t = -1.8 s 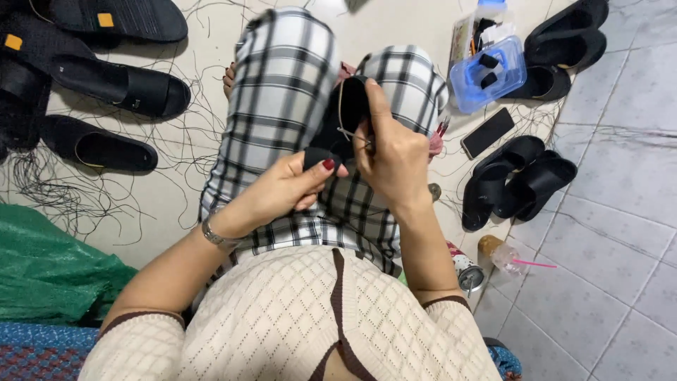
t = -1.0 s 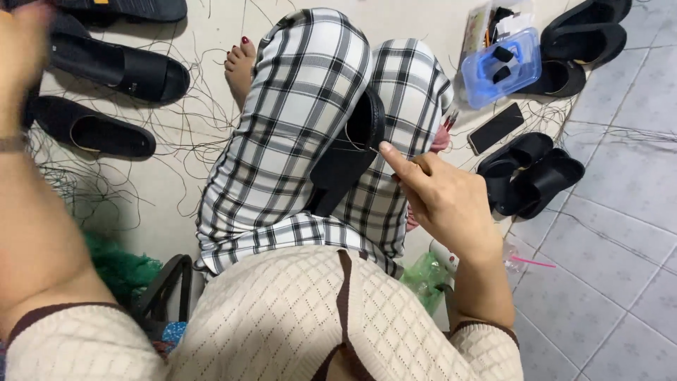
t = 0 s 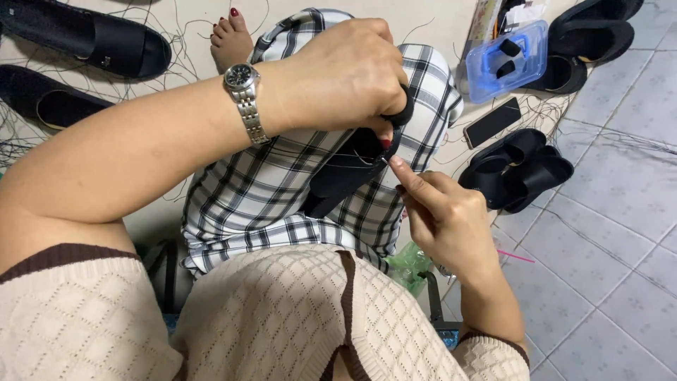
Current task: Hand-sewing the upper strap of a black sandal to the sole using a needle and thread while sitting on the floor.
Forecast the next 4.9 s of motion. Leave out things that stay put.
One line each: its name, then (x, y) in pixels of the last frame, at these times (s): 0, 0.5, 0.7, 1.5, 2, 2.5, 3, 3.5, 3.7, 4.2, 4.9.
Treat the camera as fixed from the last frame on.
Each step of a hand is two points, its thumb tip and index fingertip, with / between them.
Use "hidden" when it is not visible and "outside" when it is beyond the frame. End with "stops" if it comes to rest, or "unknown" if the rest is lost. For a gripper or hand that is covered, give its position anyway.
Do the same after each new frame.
black slip-on sandal: (349, 164) (349, 166) (347, 165) (392, 161) (392, 161) (369, 168) (364, 147) (364, 147) (364, 147) (356, 139) (371, 143)
wooden-handled sewing awl: (417, 182) (413, 188) (413, 186) (410, 174) (437, 207) (429, 199) (392, 202) (613, 227) (526, 128) (398, 147) (408, 191)
dark sewing thread: (360, 159) (359, 161) (357, 159) (361, 172) (383, 178) (386, 190) (351, 199) (357, 150) (368, 145) (373, 154) (380, 168)
left hand: (382, 129)/(373, 111) (378, 131)/(367, 114) (377, 131)/(366, 111) (331, 199)/(355, 174) (354, 185)/(352, 175) (370, 173)/(370, 144) (332, 211)/(352, 174) (79, 125)/(74, 122) (187, 169)/(173, 159) (320, 227)/(308, 215) (370, 124)/(377, 147)
right hand: (413, 198)/(394, 162) (405, 193)/(389, 166) (404, 191)/(388, 164) (399, 169)/(401, 159) (440, 219)/(411, 191) (394, 208)/(398, 207) (369, 192)/(358, 182) (636, 214)/(664, 220) (510, 125)/(546, 96) (390, 127)/(397, 93) (380, 167)/(378, 178)

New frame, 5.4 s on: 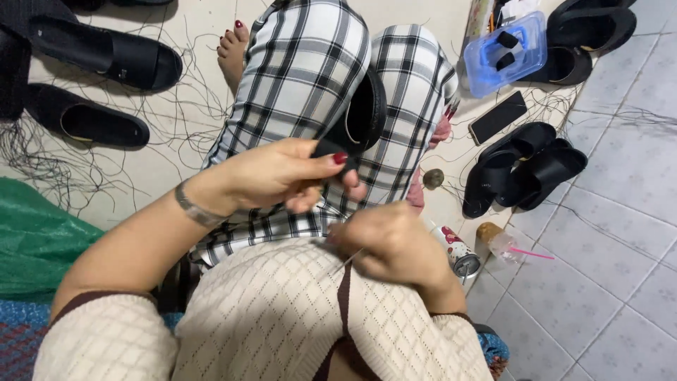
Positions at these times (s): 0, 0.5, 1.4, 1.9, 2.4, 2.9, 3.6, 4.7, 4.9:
black slip-on sandal: (358, 122) (358, 122) (350, 131) (347, 133) (362, 116) (362, 116) (373, 124) (353, 128) (353, 128)
wooden-handled sewing awl: (370, 246) (415, 164) (410, 166) (403, 162) (403, 172) (394, 164) (421, 181) (576, 201) (585, 177)
dark sewing thread: (344, 196) (356, 144) (358, 140) (357, 140) (364, 142) (361, 148) (383, 167) (353, 149) (355, 150)
left hand: (336, 151)/(343, 177) (264, 76)/(219, 72) (379, 108)/(361, 86) (375, 105)/(357, 86) (359, 141)/(340, 140) (339, 153)/(343, 141) (375, 151)/(373, 128) (86, 31)/(55, 40) (251, 184)/(242, 191)
right hand: (344, 241)/(341, 238) (405, 171)/(388, 142) (409, 178)/(387, 134) (397, 172)/(380, 135) (392, 165)/(392, 141) (385, 161)/(379, 148) (381, 181)/(388, 174) (631, 186)/(642, 187) (576, 170)/(613, 150)

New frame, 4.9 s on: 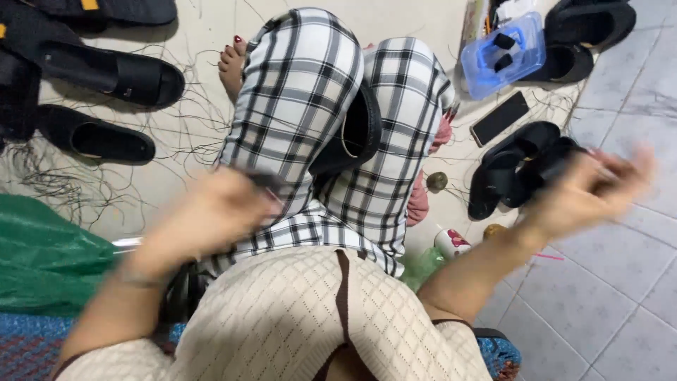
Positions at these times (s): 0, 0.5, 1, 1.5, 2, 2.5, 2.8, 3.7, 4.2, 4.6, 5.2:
black slip-on sandal: (353, 132) (351, 130) (362, 115) (363, 114) (364, 114) (356, 123) (356, 123) (351, 131) (350, 133) (350, 131) (360, 121)
wooden-handled sewing awl: (592, 175) (383, 150) (403, 179) (401, 179) (400, 173) (391, 259) (413, 169) (403, 167) (402, 172) (396, 168) (395, 169)
dark sewing thread: (355, 155) (359, 156) (363, 157) (364, 151) (366, 146) (358, 145) (354, 144) (352, 142) (349, 143) (350, 138) (359, 141)
left hand: (255, 191)/(246, 199) (337, 201)/(322, 197) (353, 164)/(325, 171) (355, 133)/(320, 141) (359, 128)/(325, 138) (239, 109)/(231, 88) (191, 54)/(158, 15) (375, 109)/(353, 95) (372, 111)/(349, 97) (366, 106)/(351, 90) (347, 160)/(324, 158)
right hand: (584, 168)/(620, 146) (371, 128)/(375, 91) (370, 159)/(371, 164) (374, 154)/(375, 164) (375, 150)/(375, 160) (388, 254)/(361, 246) (404, 179)/(382, 149) (401, 181)/(379, 143) (400, 177)/(379, 148) (382, 165)/(372, 140) (388, 168)/(387, 149)

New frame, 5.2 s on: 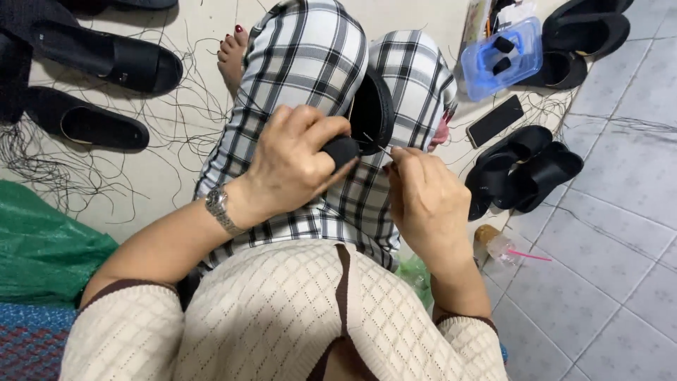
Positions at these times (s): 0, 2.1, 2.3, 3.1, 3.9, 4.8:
wooden-handled sewing awl: (404, 169) (595, 208) (565, 162) (402, 179) (425, 210) (418, 165)
dark sewing thread: (368, 140) (356, 149) (359, 151) (368, 156) hidden hidden
left hand: (355, 158)/(331, 155) (61, 21)/(35, 28) (290, 197)/(267, 193) (358, 140)/(319, 153) (164, 72)/(155, 73) (366, 129)/(371, 105)
right hand: (396, 168)/(397, 149) (649, 201)/(658, 202) (561, 149)/(575, 131) (375, 159)/(374, 164) (417, 226)/(386, 202) (414, 181)/(390, 135)

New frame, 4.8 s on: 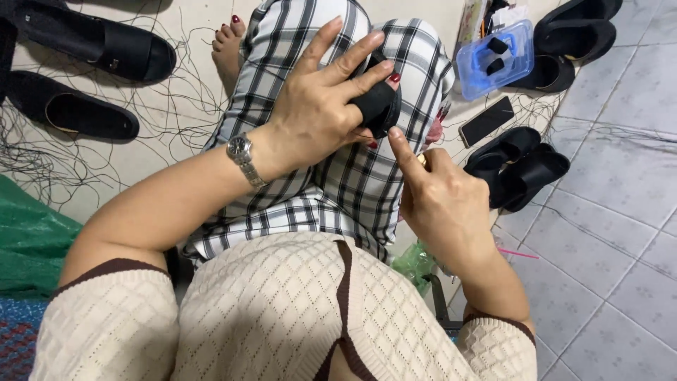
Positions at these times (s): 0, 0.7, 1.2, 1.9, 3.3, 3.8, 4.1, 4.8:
black slip-on sandal: (381, 111) (376, 103) (376, 103) (381, 112) (363, 114) (372, 110) stops
wooden-handled sewing awl: (421, 161) (411, 168) (405, 168) (428, 196) (589, 220) (539, 185) (446, 183) (389, 162)
dark sewing thread: hidden hidden (371, 143) (391, 171) (359, 143) hidden hidden hidden
left hand: (370, 125)/(376, 102) (374, 144)/(355, 125) (355, 151)/(362, 138) (372, 152)/(371, 137) (86, 1)/outside (347, 154)/(350, 142) (369, 146)/(332, 148) (350, 139)/(336, 156)
right hand: (416, 177)/(396, 130) (398, 162)/(389, 137) (399, 163)/(392, 147) (390, 198)/(394, 195) (647, 217)/(649, 222) (513, 162)/(516, 159) (450, 171)/(452, 142) (377, 137)/(387, 116)

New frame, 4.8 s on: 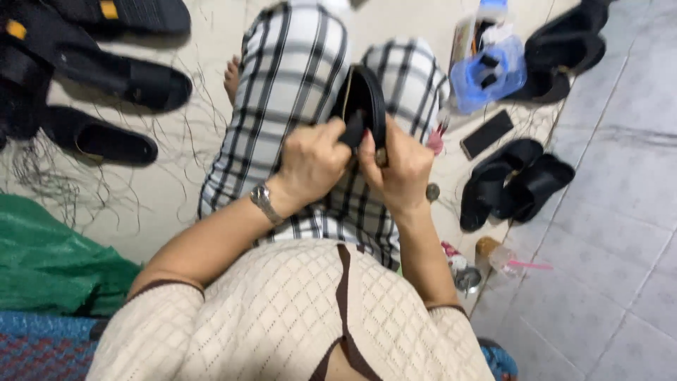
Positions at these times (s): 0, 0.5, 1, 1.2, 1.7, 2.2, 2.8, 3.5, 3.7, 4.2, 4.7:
wooden-handled sewing awl: (380, 156) (387, 258) (411, 165) (411, 166) (411, 164) (414, 165) (409, 159) (398, 154) (404, 170) (396, 166) (418, 190)
dark sewing thread: hidden (332, 143) (345, 144) (356, 145) hidden hidden hidden hidden (361, 141) (367, 148) (379, 166)
left hand: (343, 138)/(331, 155) (286, 143)/(286, 142) (262, 109)/(198, 93) (361, 159)/(368, 92) (367, 121)/(375, 99) (367, 127)/(369, 111) (367, 118)/(358, 120) (364, 114)/(365, 106) (349, 151)/(326, 150) (351, 158)/(351, 146) (362, 149)/(365, 133)
right hand: (366, 132)/(375, 112) (379, 252)/(352, 243) (401, 176)/(381, 147) (400, 174)/(378, 144) (404, 178)/(387, 134) (407, 168)/(387, 137) (402, 175)/(383, 132) (388, 154)/(376, 133) (390, 165)/(377, 146) (390, 160)/(382, 145) (386, 181)/(386, 171)

